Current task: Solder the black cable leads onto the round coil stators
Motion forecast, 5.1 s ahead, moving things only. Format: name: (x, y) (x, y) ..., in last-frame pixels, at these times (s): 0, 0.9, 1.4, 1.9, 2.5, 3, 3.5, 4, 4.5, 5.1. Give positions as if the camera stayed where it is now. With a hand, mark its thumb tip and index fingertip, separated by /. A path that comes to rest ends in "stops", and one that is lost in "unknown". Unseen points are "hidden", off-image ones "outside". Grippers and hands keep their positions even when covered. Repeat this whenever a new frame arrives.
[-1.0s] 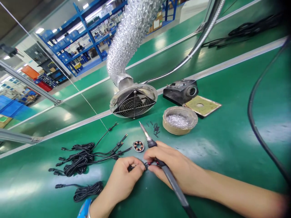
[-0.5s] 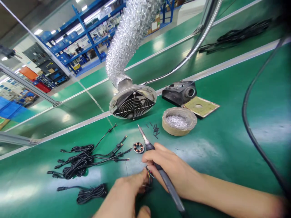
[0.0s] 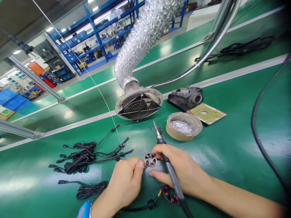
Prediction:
soldering iron: (170, 170) (165, 175) (166, 175) (166, 173) (165, 173) (164, 170) (164, 163) (165, 162) (177, 171) (174, 169)
round copper coil stator: (151, 160) (150, 167) (151, 167) (152, 165) (151, 168) (152, 171) (154, 167) (157, 164) hidden hidden
bundled black cable: (76, 167) (76, 167) (76, 167) (76, 167) (76, 167) (76, 167) (75, 170) (71, 171) (86, 182) (91, 180)
thin solder wire: (98, 88) (96, 92) (94, 97) (96, 91) (92, 90) (101, 100) (104, 108) (59, 93) (88, 87) (76, 84)
left hand: (140, 159)/(146, 170) (137, 158)/(135, 164) (147, 166)/(139, 169) (147, 167)/(141, 174) (146, 163)/(140, 171) (145, 163)/(145, 167) (115, 161)/(116, 161) (28, 171)/(33, 181) (127, 167)/(130, 173) (148, 160)/(147, 175)
right hand: (156, 168)/(154, 157) (161, 174)/(147, 164) (159, 172)/(148, 163) (161, 169)/(150, 160) (160, 172)/(148, 162) (157, 171)/(145, 163) (160, 167)/(150, 158) (167, 165)/(151, 154) (159, 166)/(157, 165) (157, 163)/(156, 162)

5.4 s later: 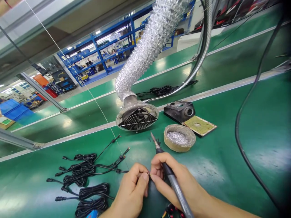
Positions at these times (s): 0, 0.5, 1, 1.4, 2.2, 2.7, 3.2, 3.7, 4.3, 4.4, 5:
soldering iron: (171, 177) (166, 186) (170, 180) (168, 180) (202, 173) (199, 173) (200, 175) (203, 180) (191, 177) (181, 179) (168, 175)
bundled black cable: (94, 191) (94, 190) (94, 190) (95, 188) (97, 187) (98, 186) (98, 186) (98, 186) (99, 185) (98, 186) (101, 184)
thin solder wire: (95, 101) (94, 103) (92, 105) (96, 103) (94, 106) (96, 106) (95, 107) (96, 107) (96, 108) (96, 109) (98, 113)
left hand: (146, 171)/(147, 181) (144, 170)/(143, 183) (145, 179)/(145, 186) (148, 177)/(144, 185) (143, 168)/(143, 172) (144, 169)/(143, 174) (144, 169)/(143, 174) (145, 169)/(143, 174) (145, 168)/(143, 173) (145, 166)/(143, 172) (148, 167)/(143, 173)
right hand: (155, 175)/(154, 168) (157, 181)/(151, 180) (155, 171)/(147, 167) (154, 172)/(150, 175) (175, 167)/(172, 169) (174, 168)/(171, 170) (177, 171)/(172, 172) (179, 175)/(172, 174) (167, 166)/(157, 155) (159, 165)/(148, 158) (157, 165)/(147, 159)

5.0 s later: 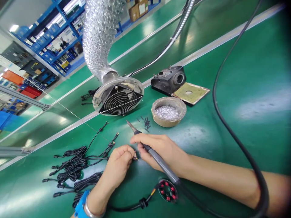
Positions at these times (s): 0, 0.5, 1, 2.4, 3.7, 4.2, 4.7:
soldering iron: (156, 156) (160, 160) (158, 163) (192, 164) (152, 165) (157, 165) (159, 168)
round copper coil stator: (142, 156) (141, 155) (142, 156) (142, 154) hidden (137, 163) (139, 165)
thin solder wire: (64, 107) (62, 101) (56, 106) (61, 109) (54, 96) (48, 95) (42, 95)
left hand: (135, 152)/(131, 158) (135, 153)/(134, 165) (135, 153)/(133, 163) (135, 154)/(132, 162) (134, 155)/(134, 168) (133, 159)/(133, 169) (134, 159)/(134, 169)
right hand: (144, 148)/(132, 145) (143, 150)/(132, 152) (144, 154)/(132, 151) (169, 163)/(157, 164) (144, 161)/(131, 164) (144, 157)/(133, 161) (146, 161)/(134, 165)

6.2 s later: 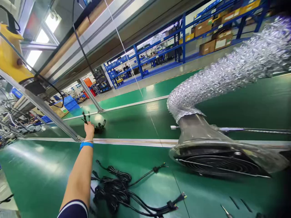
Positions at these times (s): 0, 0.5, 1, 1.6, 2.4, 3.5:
bundled black cable: (97, 127) (111, 163) (115, 166) stops
thin solder wire: (141, 94) (141, 94) (141, 94) (135, 104) (136, 114) (137, 118)
left hand: (98, 120)/(96, 119) (134, 158)/(136, 157) (122, 160)/(123, 155) outside outside outside

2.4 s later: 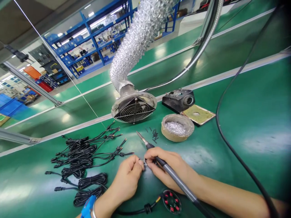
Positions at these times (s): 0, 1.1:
soldering iron: (168, 170) (203, 186)
right hand: (152, 162)/(146, 161) (180, 179)/(167, 174)

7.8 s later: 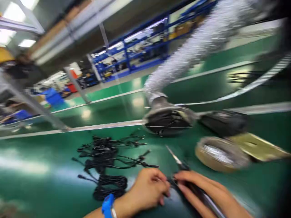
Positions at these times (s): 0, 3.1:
soldering iron: (196, 189) (209, 198)
bundled black cable: (112, 182) (130, 177)
left hand: (177, 185)/(169, 187) (188, 189)/(174, 195)
right hand: (181, 184)/(174, 179) (194, 201)/(177, 184)

